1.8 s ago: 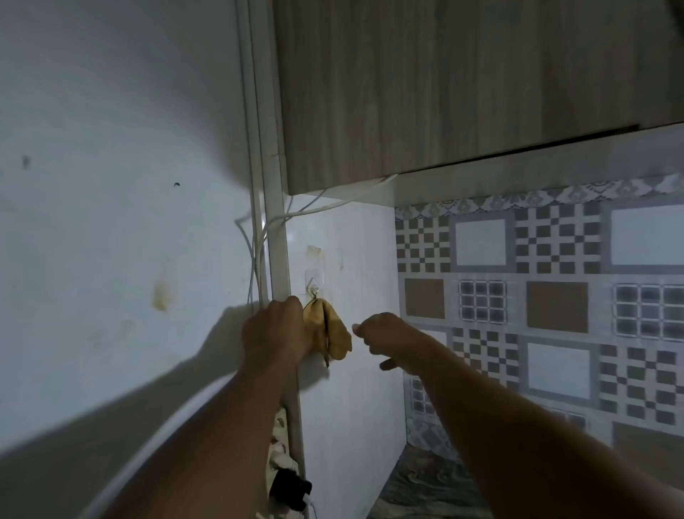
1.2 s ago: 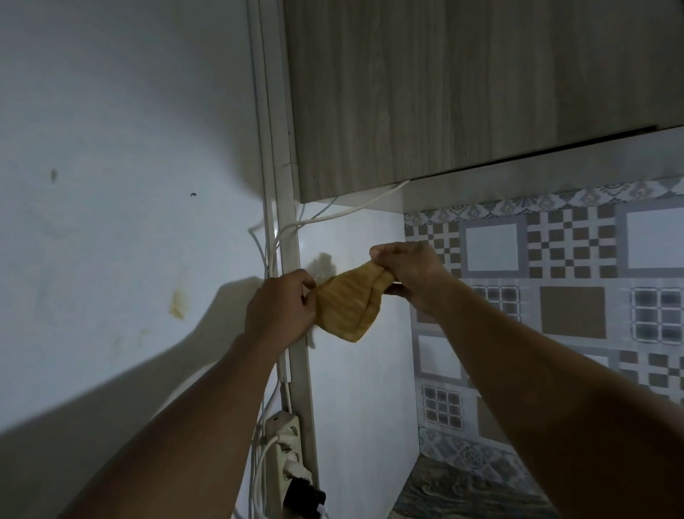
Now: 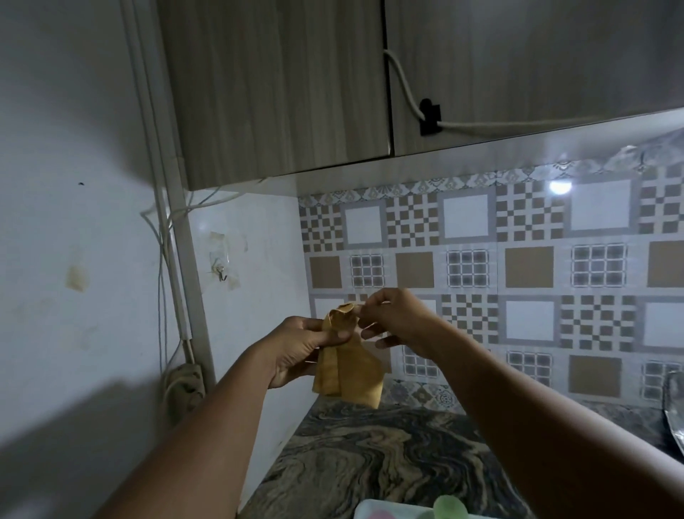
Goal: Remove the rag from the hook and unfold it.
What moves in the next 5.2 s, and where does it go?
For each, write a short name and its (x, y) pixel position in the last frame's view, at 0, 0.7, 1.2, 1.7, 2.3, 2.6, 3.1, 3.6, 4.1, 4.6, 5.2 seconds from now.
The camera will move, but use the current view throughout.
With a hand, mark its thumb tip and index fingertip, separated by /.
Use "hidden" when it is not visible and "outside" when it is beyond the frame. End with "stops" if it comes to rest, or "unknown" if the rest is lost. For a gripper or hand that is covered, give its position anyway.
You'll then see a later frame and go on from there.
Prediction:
yellow-orange rag: (347, 362) (358, 352) (365, 358) (384, 378) (382, 371) (400, 386) (405, 376) (392, 365) (389, 381) (397, 401) (423, 415)
left hand: (351, 332)/(349, 335) (341, 324)/(355, 337) (334, 323)/(348, 343) (360, 317)/(365, 350) (336, 371)/(330, 382) (384, 371)/(375, 351) (379, 346)/(377, 356) (375, 321)/(380, 316) (379, 343)/(384, 332) (388, 366)/(384, 352) (397, 402)/(387, 396)
right hand: (355, 307)/(360, 314) (347, 311)/(346, 321) (360, 323)/(355, 332) (367, 341)/(367, 349) (416, 310)/(407, 314) (377, 322)/(374, 330) (404, 332)/(408, 341) (411, 374)/(404, 364) (428, 367)/(424, 366) (429, 381)/(416, 371) (442, 388)/(446, 393)

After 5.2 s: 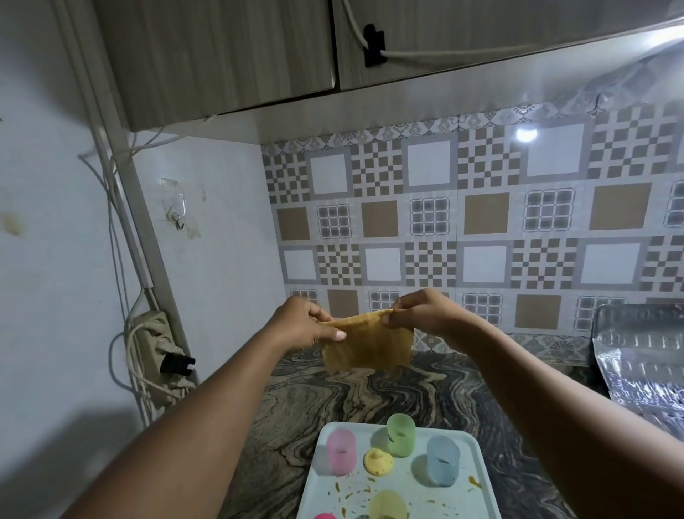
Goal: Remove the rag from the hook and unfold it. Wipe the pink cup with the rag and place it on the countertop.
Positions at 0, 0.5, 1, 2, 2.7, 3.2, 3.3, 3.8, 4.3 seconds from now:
yellow-orange rag: (368, 342) (359, 380) (359, 355) (345, 382) (376, 361) (373, 382) (373, 380) (375, 373) (370, 373)
translucent pink cup: (341, 452) (341, 452) (341, 452) hidden (359, 355) (363, 355) (360, 355) stops
left hand: (345, 332)/(337, 328) (341, 359)/(328, 361) (329, 332)/(334, 335) (342, 380)/(351, 386) (353, 344)/(360, 341) (361, 342)/(367, 343) (366, 340)/(370, 343) (364, 335)/(370, 337) (360, 339)/(368, 339)
right hand: (385, 318)/(389, 323) (378, 359)/(375, 365) (355, 345)/(356, 353) (354, 363)/(352, 380) (383, 339)/(367, 351) (383, 339)/(366, 348) (386, 332)/(368, 343) (379, 331)/(362, 340) (371, 345)/(355, 348)

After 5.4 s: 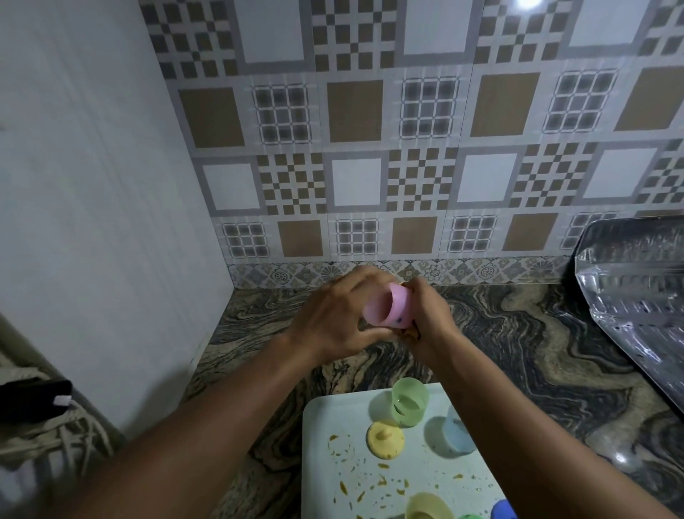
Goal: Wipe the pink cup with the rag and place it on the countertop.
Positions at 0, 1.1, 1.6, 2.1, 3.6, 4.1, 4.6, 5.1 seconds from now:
yellow-orange rag: hidden (406, 274) (396, 272) (393, 277) hidden (409, 331) (425, 365) (422, 403)
translucent pink cup: (389, 306) (391, 300) (383, 297) (388, 309) (377, 324) (323, 348) (336, 363) (329, 369)
left hand: (393, 329)/(388, 274) (387, 324)/(387, 266) (386, 314)/(368, 266) (376, 326)/(390, 282) (371, 347)/(380, 303) (332, 364)/(329, 337) (340, 374)/(330, 337) (337, 434)/(326, 422)
right hand: (407, 285)/(391, 294) (414, 275)/(396, 289) (413, 274)/(396, 288) (408, 283)/(389, 295) (387, 304)/(376, 309) (402, 303)/(395, 314) (415, 337)/(413, 353) (417, 387)/(408, 387)

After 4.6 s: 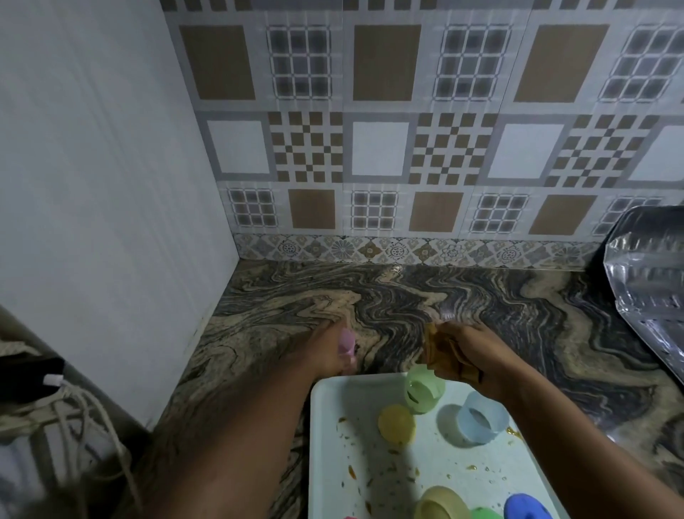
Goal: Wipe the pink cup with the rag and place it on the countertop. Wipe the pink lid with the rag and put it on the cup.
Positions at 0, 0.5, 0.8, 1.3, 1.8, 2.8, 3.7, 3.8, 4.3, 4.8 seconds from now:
yellow-orange rag: (447, 354) (446, 398) (462, 458) (475, 515) (398, 367) (393, 335) (401, 298) (405, 304) (395, 289) (394, 265)
bright pink lid: hidden outside outside outside (376, 363) (367, 332) (385, 275) (377, 296) (378, 299) (383, 287)
left hand: (351, 355)/(341, 315) (349, 421)/(338, 408) outside outside (383, 355)/(375, 343) (362, 299)/(360, 309) (379, 242)/(384, 272) (367, 230)/(374, 286) (363, 235)/(368, 276) (352, 221)/(366, 267)
right hand: (437, 324)/(433, 340) (443, 381)/(431, 380) (471, 450)/(449, 437) (483, 517)/(461, 501) (421, 396)/(391, 349) (374, 310)/(373, 315) (398, 270)/(386, 272) (391, 275)/(383, 279) (388, 266)/(382, 277) (392, 256)/(383, 267)

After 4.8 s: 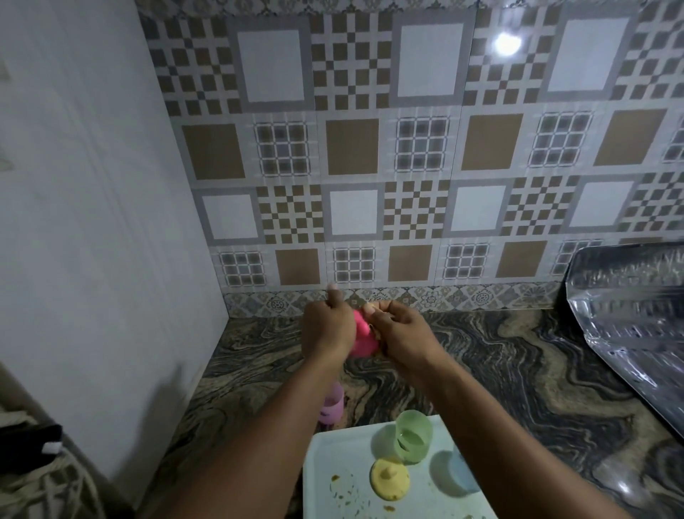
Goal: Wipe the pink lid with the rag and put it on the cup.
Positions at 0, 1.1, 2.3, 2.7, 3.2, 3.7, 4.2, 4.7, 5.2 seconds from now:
yellow-orange rag: (371, 315) hidden (394, 341) (387, 342) (376, 351) (386, 379) (382, 378) (391, 382) (433, 410)
bright pink lid: (363, 335) (366, 348) (377, 337) (354, 337) (349, 347) (329, 385) (330, 391) (331, 392) (336, 398)
left hand: (331, 278)/(347, 318) (338, 290)/(361, 334) (381, 334)/(382, 321) (363, 330)/(357, 317) (346, 339)/(345, 333) (330, 381)/(330, 373) (328, 389)/(326, 381) (333, 385)/(328, 376) (412, 480)/(400, 474)
right hand: (368, 306)/(361, 317) (372, 317)/(370, 326) (388, 316)/(381, 326) (399, 321)/(385, 328) (386, 333)/(376, 338) (393, 366)/(386, 373) (387, 364)/(378, 367) (391, 351)/(382, 369) (444, 409)/(422, 396)

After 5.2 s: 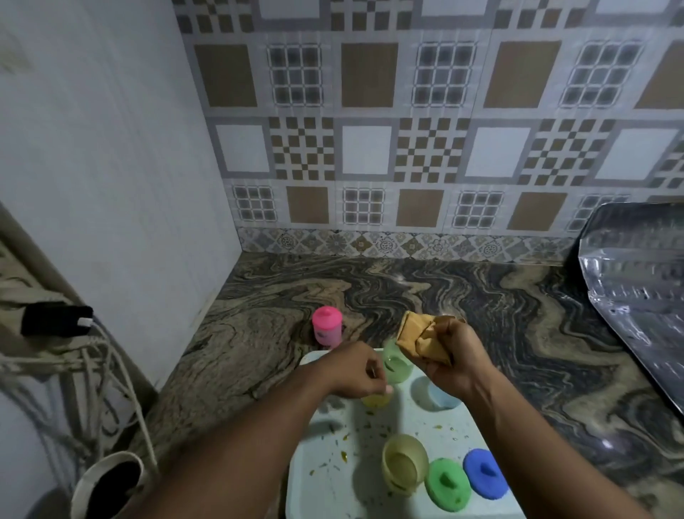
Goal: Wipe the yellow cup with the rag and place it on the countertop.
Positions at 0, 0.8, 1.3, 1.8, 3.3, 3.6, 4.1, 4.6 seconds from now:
yellow-orange rag: (420, 337) (482, 408) (400, 392) (407, 325) hidden (436, 258) (436, 250) (439, 254)
translucent yellow cup: (404, 463) (440, 401) (406, 363) (410, 298) (423, 285) (426, 286) (424, 275) (427, 279)
left hand: (393, 391)/(384, 387) (438, 386)/(435, 401) (421, 305)/(413, 316) (409, 278)/(416, 280) (419, 301)/(419, 263) (417, 301)/(433, 264) (425, 292)/(427, 239) (415, 292)/(437, 252)
right hand: (430, 336)/(413, 326) (490, 421)/(462, 379) (432, 332)/(392, 350) (416, 285)/(388, 291) (440, 266)/(423, 266) (443, 265)/(425, 265) (445, 256)/(428, 260) (446, 261)/(429, 261)

